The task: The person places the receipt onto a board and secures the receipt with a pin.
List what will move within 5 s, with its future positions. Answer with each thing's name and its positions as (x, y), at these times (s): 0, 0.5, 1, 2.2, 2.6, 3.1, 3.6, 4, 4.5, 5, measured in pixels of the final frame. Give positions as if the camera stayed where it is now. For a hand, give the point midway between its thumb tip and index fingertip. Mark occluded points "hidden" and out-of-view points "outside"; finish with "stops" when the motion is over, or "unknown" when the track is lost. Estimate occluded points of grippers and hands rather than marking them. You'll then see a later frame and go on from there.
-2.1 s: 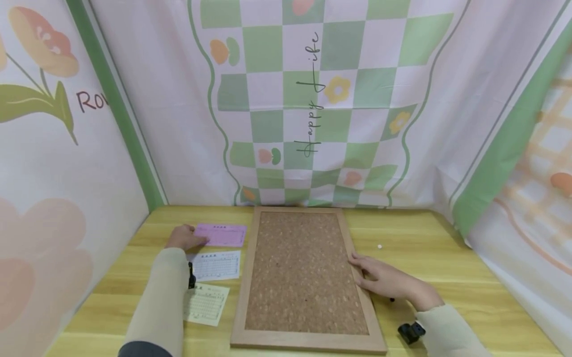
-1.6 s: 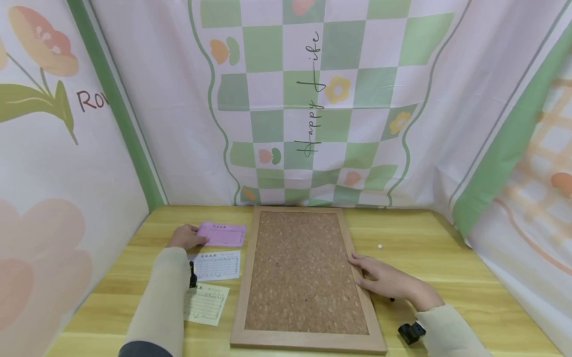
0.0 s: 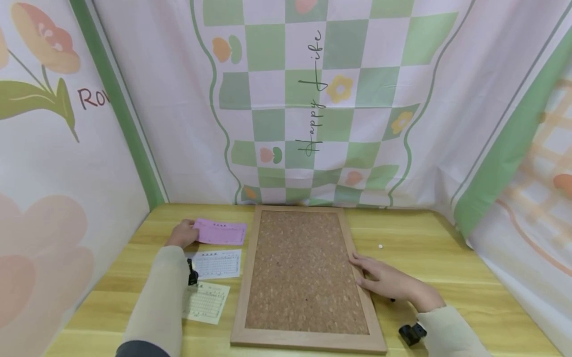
pink paper receipt: (220, 232) (218, 229) (218, 227) (221, 221) (228, 223) (236, 220) (242, 220) (249, 221) (257, 223) (267, 224)
left hand: (207, 227) (203, 226) (203, 224) (206, 218) (214, 219) (222, 217) (228, 217) (236, 217) (243, 219) (253, 219)

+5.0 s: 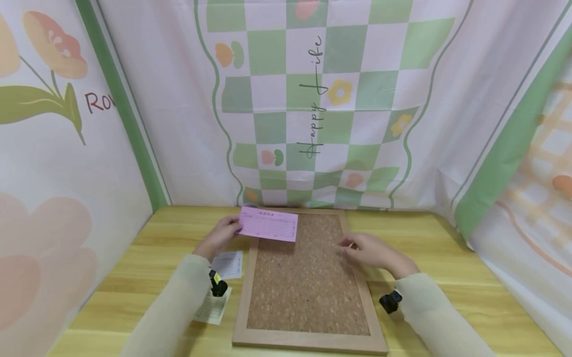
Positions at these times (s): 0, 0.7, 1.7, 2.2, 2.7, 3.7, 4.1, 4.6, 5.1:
pink paper receipt: (268, 225) (279, 227) (290, 227) (295, 226) (300, 229) (303, 241) stops
left hand: (254, 221) (264, 224) (276, 224) (281, 225) (285, 230) (284, 243) stops
right hand: (351, 246) (340, 238) (331, 233) (334, 232) (340, 235) (344, 246) stops

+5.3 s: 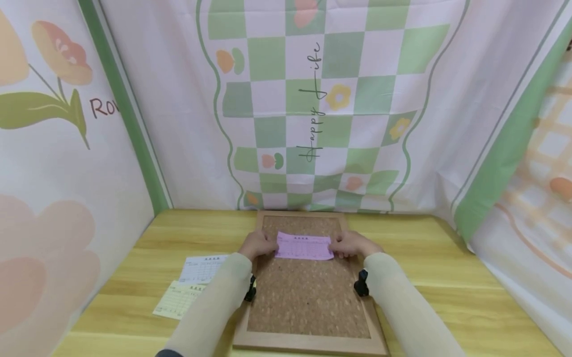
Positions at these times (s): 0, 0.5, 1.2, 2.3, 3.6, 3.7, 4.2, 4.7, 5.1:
right hand: (345, 250) (345, 250) (344, 249) (344, 250) (371, 241) (376, 241) (393, 244) (395, 250) (393, 250)

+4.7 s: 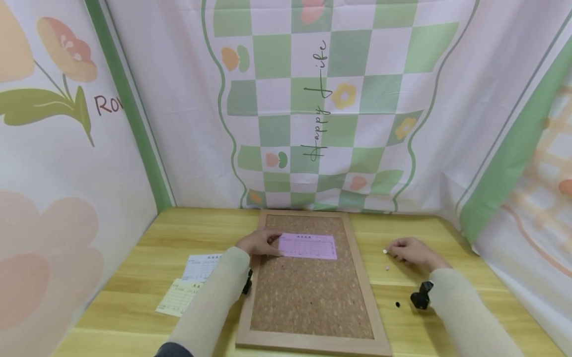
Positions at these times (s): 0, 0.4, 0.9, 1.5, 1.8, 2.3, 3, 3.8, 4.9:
white push pin: (385, 251) (385, 252) (385, 251) (385, 251) (383, 249) (377, 244) (360, 240) (339, 237) (311, 236)
right hand: (399, 250) (397, 251) (397, 251) (398, 249) (396, 248) (389, 243) (373, 238) (352, 236) (324, 234)

